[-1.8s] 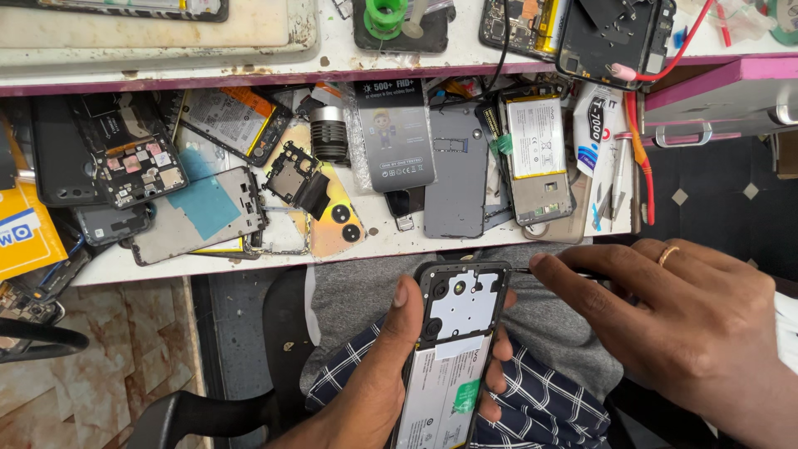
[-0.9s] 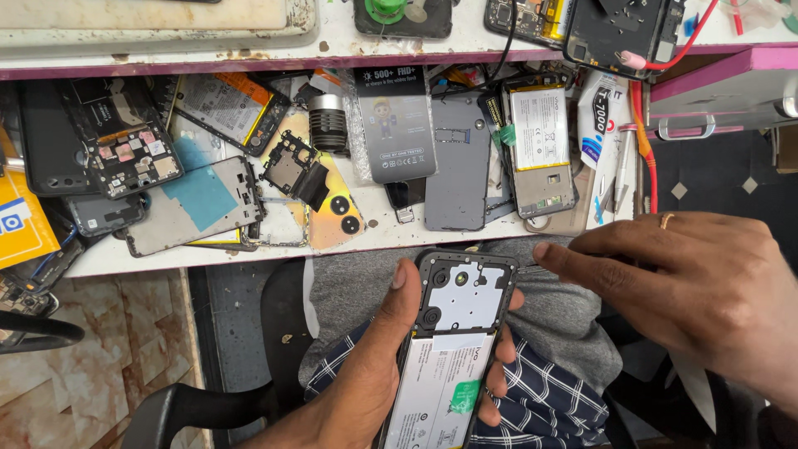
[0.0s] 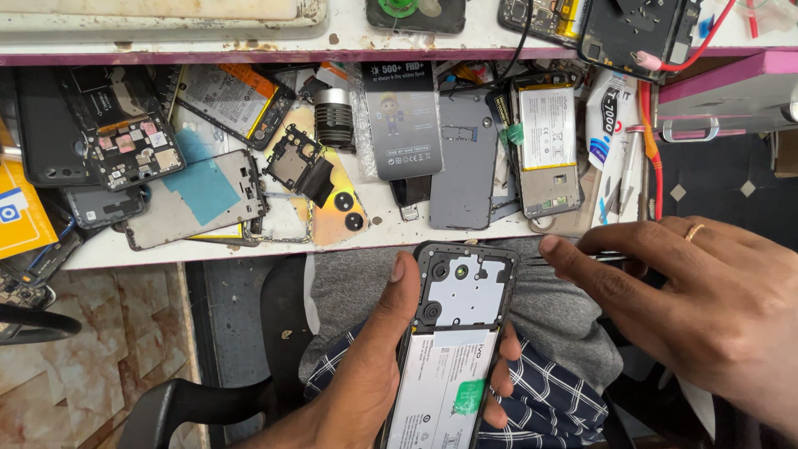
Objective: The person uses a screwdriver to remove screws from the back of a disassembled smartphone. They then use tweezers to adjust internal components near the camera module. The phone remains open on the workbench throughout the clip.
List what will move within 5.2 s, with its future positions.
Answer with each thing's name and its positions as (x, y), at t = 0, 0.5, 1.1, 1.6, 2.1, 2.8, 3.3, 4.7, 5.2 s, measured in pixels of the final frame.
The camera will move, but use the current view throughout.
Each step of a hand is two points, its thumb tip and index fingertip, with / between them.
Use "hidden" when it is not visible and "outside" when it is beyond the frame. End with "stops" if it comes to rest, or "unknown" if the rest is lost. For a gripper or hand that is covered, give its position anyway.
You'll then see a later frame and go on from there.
open smartphone with exposed battery and green sticker: (449, 365) (450, 365) (449, 365) (445, 364) (449, 367) (442, 365) (441, 367) (439, 335) (443, 339)
thin black tweezers: (601, 258) (598, 258) (596, 259) (589, 266) (588, 275) (586, 274) (589, 277) (592, 269) (597, 272)
left hand: (391, 258)/(503, 291) (390, 255)/(500, 289) (391, 256)/(501, 297) (393, 250)/(500, 290) (396, 251)/(503, 297) (388, 247)/(503, 295) (388, 247)/(509, 299) (379, 220)/(495, 263) (383, 219)/(500, 256)
right hand: (602, 300)/(552, 246) (599, 301)/(546, 244) (604, 301)/(549, 245) (590, 293)/(541, 252) (561, 292)/(550, 265) (557, 297)/(559, 268) (565, 285)/(565, 258) (550, 281)/(556, 236) (565, 286)/(580, 257)

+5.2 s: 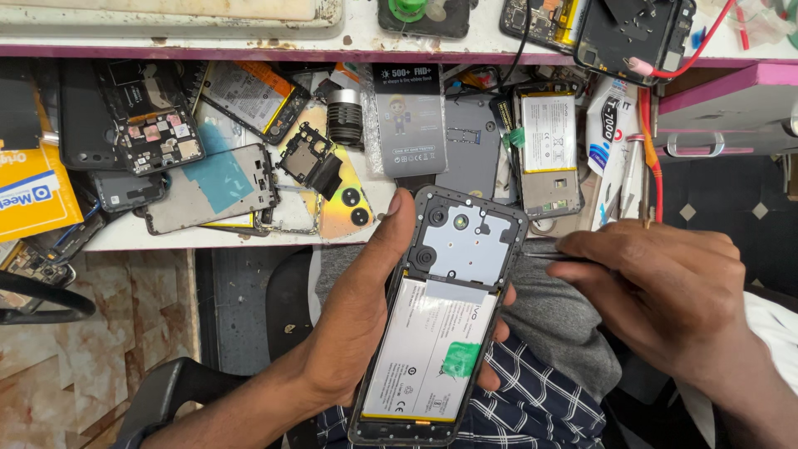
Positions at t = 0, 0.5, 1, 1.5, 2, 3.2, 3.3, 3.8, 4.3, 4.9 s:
thin black tweezers: (590, 261) (591, 256) (598, 261) (597, 265) (595, 268) (580, 271) (580, 265) (575, 266) (577, 269) (574, 275)
left hand: (387, 199)/(497, 243) (392, 199)/(501, 247) (398, 200)/(503, 247) (404, 207)/(509, 255) (399, 205)/(506, 256) (394, 195)/(496, 245) (392, 196)/(498, 243) (387, 191)/(492, 236) stops
right hand: (559, 275)/(574, 247) (568, 255)/(569, 235) (551, 288)/(574, 238) (567, 279)/(571, 252) (564, 286)/(571, 253) (548, 280)/(563, 253) (561, 277)/(559, 253) (543, 294)/(551, 237) (553, 282)/(557, 264) (540, 286)/(553, 257)

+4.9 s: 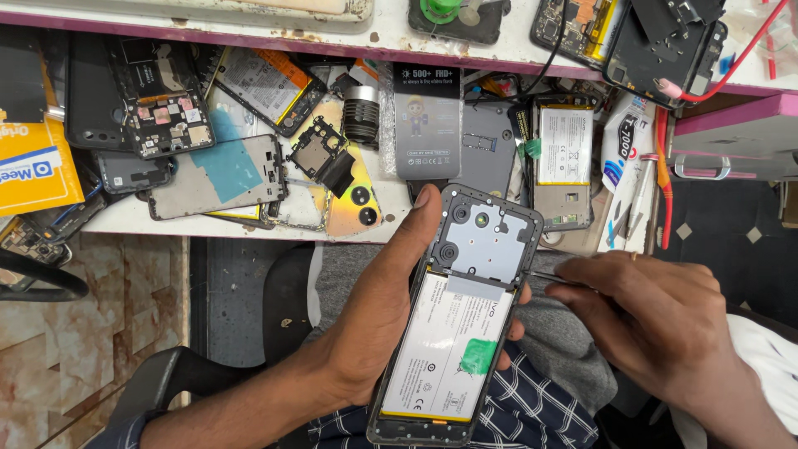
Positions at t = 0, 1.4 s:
thin black tweezers: (592, 288) (580, 301)
left hand: (416, 193)/(515, 248) (408, 194)/(504, 235)
right hand: (557, 297)/(572, 269) (544, 308)/(562, 277)

